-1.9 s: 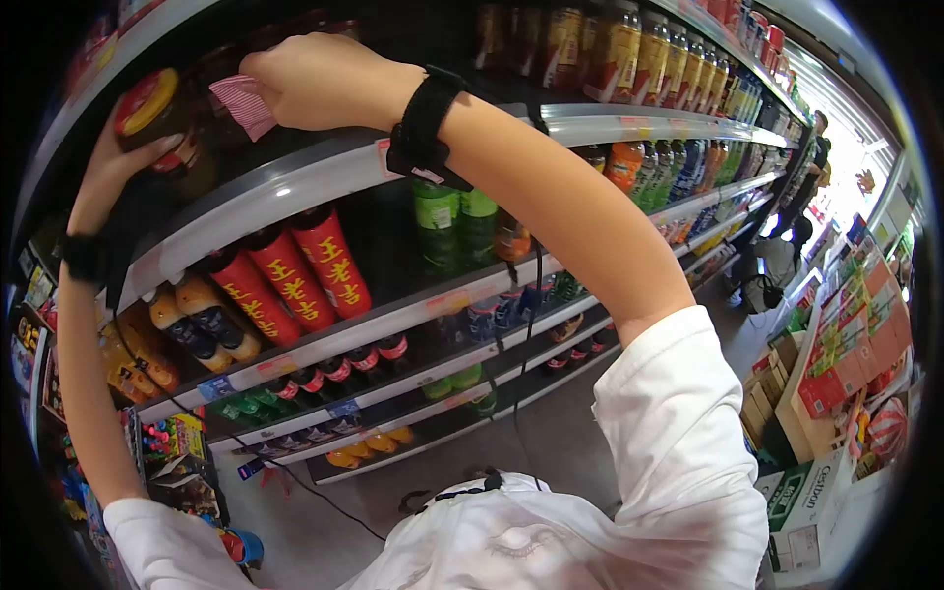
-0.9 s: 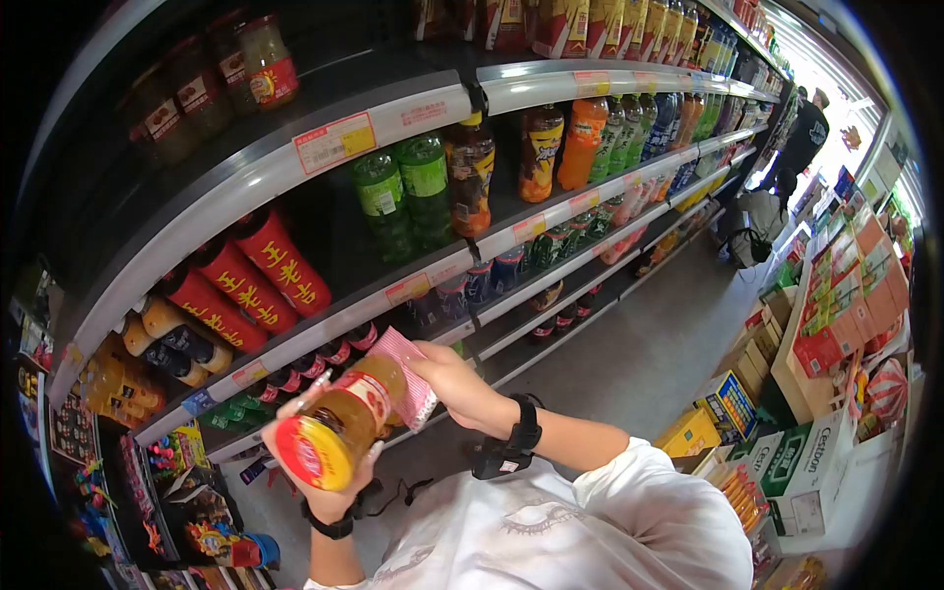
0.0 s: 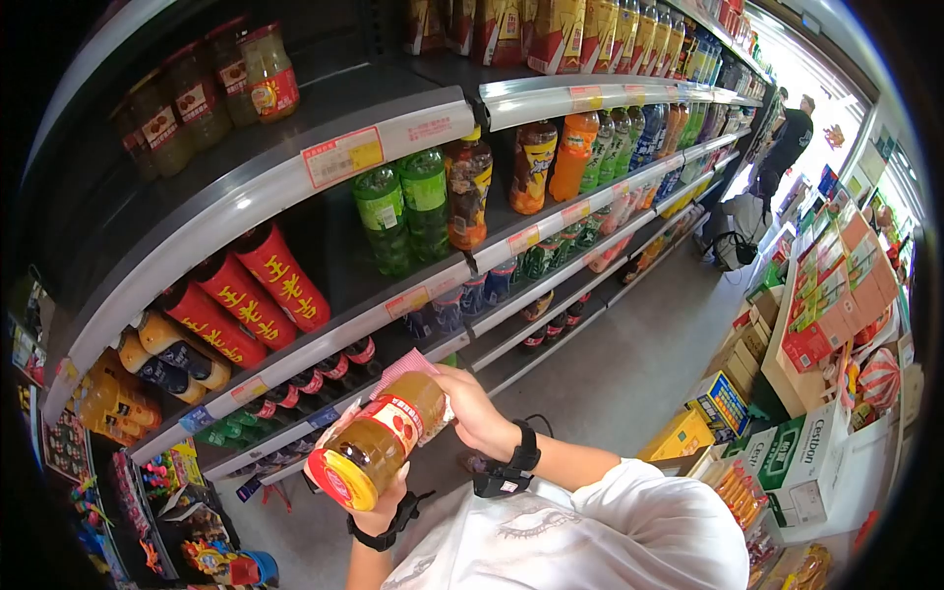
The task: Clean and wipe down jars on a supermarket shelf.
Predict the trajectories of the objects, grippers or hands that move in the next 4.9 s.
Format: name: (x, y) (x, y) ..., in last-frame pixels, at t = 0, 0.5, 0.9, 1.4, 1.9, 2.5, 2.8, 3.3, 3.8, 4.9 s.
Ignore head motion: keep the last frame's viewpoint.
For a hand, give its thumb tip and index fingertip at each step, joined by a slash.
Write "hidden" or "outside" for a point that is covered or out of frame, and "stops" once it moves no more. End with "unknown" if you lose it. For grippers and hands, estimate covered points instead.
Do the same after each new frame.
glass fruit jar with red and yellow lid: (379, 438) (378, 425) (380, 438) (377, 422) (415, 353) (384, 358) (399, 357) (350, 360) (367, 376) (307, 422)
pink striped cloth: (420, 379) (449, 380) (448, 381) (438, 372) (475, 353) (437, 320) (432, 319) (425, 360) (429, 346) (338, 425)
left hand: (410, 457)/(336, 427) (395, 449)/(335, 413) (426, 453)/(337, 421) (416, 427)/(348, 392) (452, 378)/(407, 321) (433, 372)/(371, 329) (434, 372)/(380, 336) (353, 368)/(303, 338) (293, 389)/(314, 320) (259, 440)/(273, 394)
right hand: (429, 379)/(408, 376) (457, 375)/(439, 359) (453, 374)/(433, 361) (448, 369)/(429, 361) (485, 335)/(464, 326) (455, 332)/(437, 305) (449, 335)/(423, 319) (440, 363)/(418, 346) (466, 371)/(434, 349) (372, 443)/(334, 425)

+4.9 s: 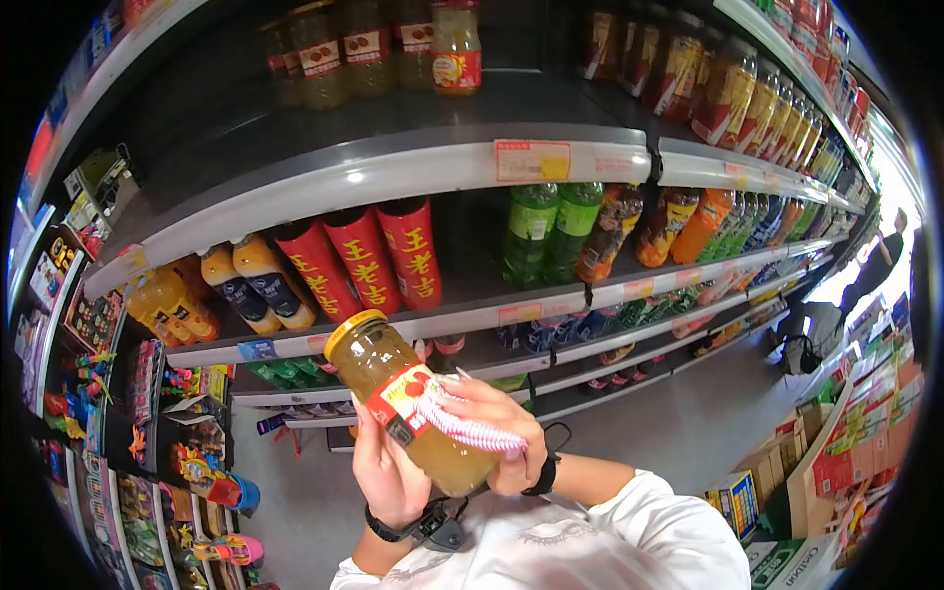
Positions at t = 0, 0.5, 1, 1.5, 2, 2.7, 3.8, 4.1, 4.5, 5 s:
glass fruit jar with red and yellow lid: (409, 403) (366, 434) (295, 445) (298, 457) (352, 479) (384, 460) (350, 426) (399, 424) (382, 446) (358, 458)
pink striped cloth: (465, 422) (367, 428) (351, 493) (312, 511) (261, 445) (321, 404) (396, 416) (359, 384) (336, 402) (307, 430)
left hand: (349, 405)/(380, 364) (310, 431)/(371, 370) (263, 457)/(300, 412) (279, 482)/(305, 444) (329, 471)/(337, 453) (326, 437)/(355, 406) (348, 434)/(348, 398) (447, 452)/(377, 394) (425, 471)/(363, 410) (401, 479)/(328, 418)
right hand: (495, 448)/(459, 420) (403, 455)/(363, 440) (390, 502)/(345, 515) (353, 534)/(308, 542) (300, 476)/(253, 470) (359, 437)/(312, 427) (431, 416)/(392, 409) (387, 398)/(355, 385) (357, 412)/(328, 400) (341, 456)/(298, 447)

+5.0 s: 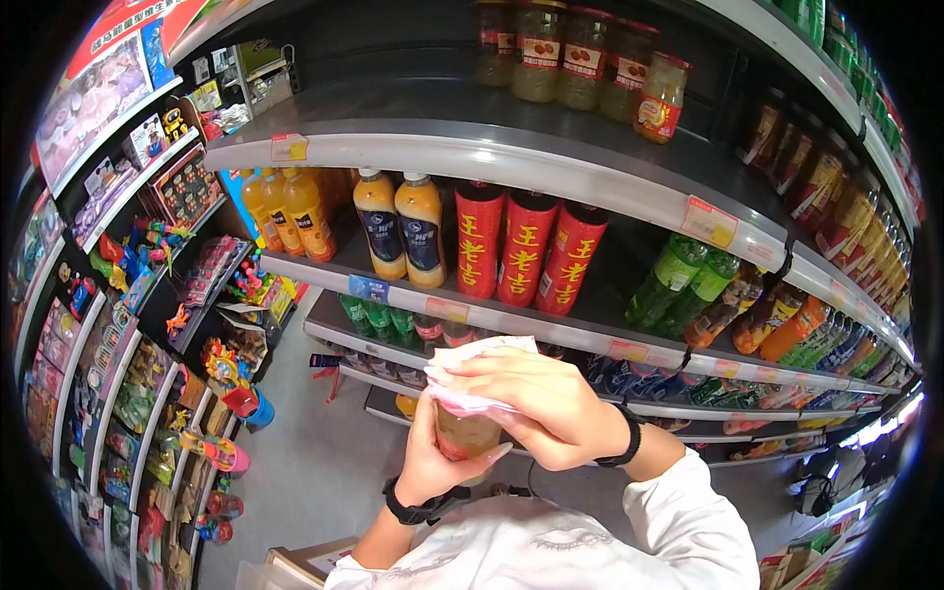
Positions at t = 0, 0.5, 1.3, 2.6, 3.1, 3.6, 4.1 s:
glass fruit jar with red and yellow lid: (468, 423) (456, 400) (332, 409) (251, 415) (301, 375) (404, 384) (420, 410)
pink striped cloth: (475, 376) (443, 337) (310, 375) (351, 400) (426, 378) (502, 402) (493, 392)
left hand: (499, 456)/(455, 375) (491, 440)/(444, 353) (382, 442)/(326, 370) (286, 451)/(272, 374) (314, 384)/(308, 348) (438, 402)/(400, 350) (477, 407)/(419, 372)
right hand: (495, 412)/(460, 389) (477, 366)/(442, 337) (338, 403)/(303, 383) (353, 388)/(346, 374) (451, 357)/(439, 349) (514, 380)/(498, 369) (505, 393)/(477, 376)

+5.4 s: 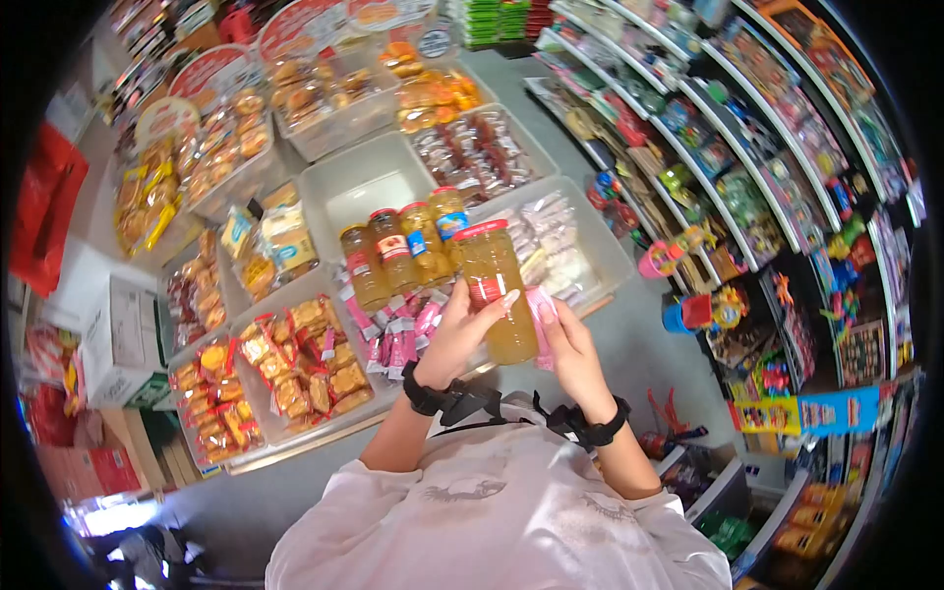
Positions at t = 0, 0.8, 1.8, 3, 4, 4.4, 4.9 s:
glass fruit jar with red and yellow lid: (494, 291) (332, 271) (341, 271) hidden hidden hidden hidden
pink striped cloth: (543, 324) (395, 325) (598, 306) (781, 532) hidden hidden hidden
left hand: (506, 300)/(501, 274) (345, 268)/(327, 270) (325, 260)/(304, 250) (773, 529)/(771, 529) unknown
right hand: (546, 310)/(530, 300) (389, 312)/(380, 303) (617, 291)/(602, 282) (781, 547)/(791, 533) unknown

